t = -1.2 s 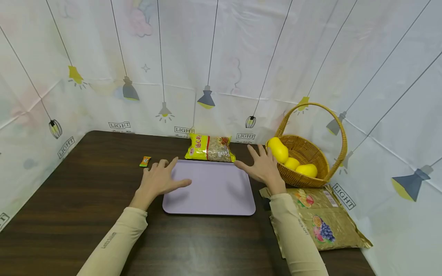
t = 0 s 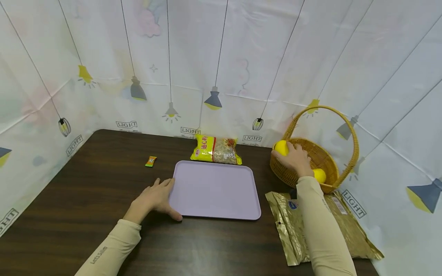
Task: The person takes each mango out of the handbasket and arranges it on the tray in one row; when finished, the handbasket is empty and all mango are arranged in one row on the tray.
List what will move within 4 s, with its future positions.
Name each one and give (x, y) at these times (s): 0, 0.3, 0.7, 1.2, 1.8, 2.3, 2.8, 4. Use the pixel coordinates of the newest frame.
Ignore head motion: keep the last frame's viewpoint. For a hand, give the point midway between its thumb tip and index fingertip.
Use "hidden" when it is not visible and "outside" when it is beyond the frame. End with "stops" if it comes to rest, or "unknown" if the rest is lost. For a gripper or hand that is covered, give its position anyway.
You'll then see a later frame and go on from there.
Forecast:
yellow mango: (282, 150) (282, 150) (282, 148) (273, 142) (247, 150) (226, 157) (206, 164) (184, 170)
right hand: (286, 145) (286, 146) (288, 145) (279, 139) (252, 145) (230, 151) (211, 158) (191, 161)

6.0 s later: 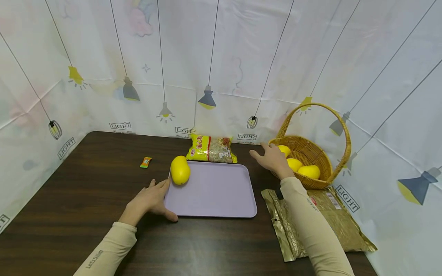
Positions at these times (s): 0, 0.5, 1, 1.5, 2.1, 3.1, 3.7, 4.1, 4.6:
yellow mango: (294, 165) (294, 165) (294, 165) (294, 165) (290, 162) (290, 159) (285, 153) (273, 149) (242, 152)
right hand: (262, 146) (279, 149) (291, 155) (294, 156) (293, 158) (293, 151) (288, 146) (276, 143) (246, 147)

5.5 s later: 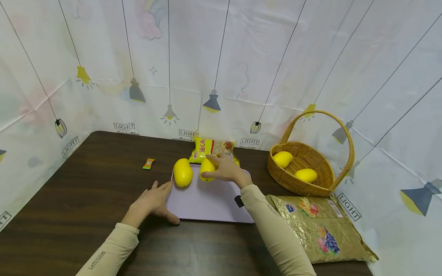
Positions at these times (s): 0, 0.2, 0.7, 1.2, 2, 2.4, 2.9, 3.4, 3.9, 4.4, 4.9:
yellow mango: (208, 169) (204, 171) (200, 173) stops
right hand: (212, 164) (209, 167) (204, 169) (204, 170) (208, 166) (225, 156) (259, 150) (284, 152) (300, 159) (304, 163) (305, 165)

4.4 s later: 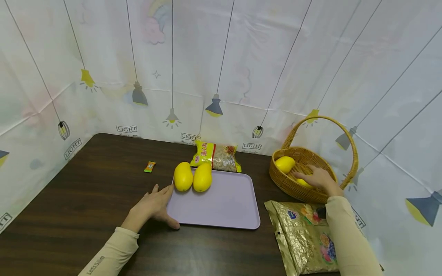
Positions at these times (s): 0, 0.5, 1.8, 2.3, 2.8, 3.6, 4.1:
yellow mango: (306, 182) (305, 180) (304, 177) (301, 171) (295, 166) (270, 163) (244, 168)
right hand: (306, 168) (308, 171) (307, 169) (304, 163) (298, 159) (274, 155) (247, 162)

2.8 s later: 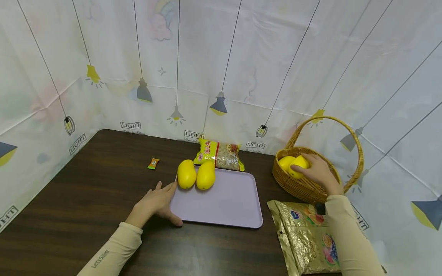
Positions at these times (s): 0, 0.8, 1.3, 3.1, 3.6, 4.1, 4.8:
yellow mango: (299, 166) (274, 162) (247, 167) (225, 178) (231, 178) stops
right hand: (302, 159) (278, 155) (251, 161) (227, 172) (235, 170) (255, 160) (284, 155)

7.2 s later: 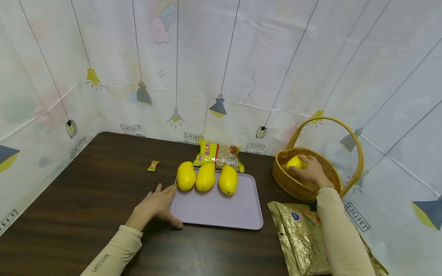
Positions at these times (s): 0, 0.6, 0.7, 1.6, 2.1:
yellow mango: (296, 163) (295, 162) (293, 161) (252, 176) (246, 183)
right hand: (299, 161) (299, 160) (297, 159) (257, 175) (251, 181)

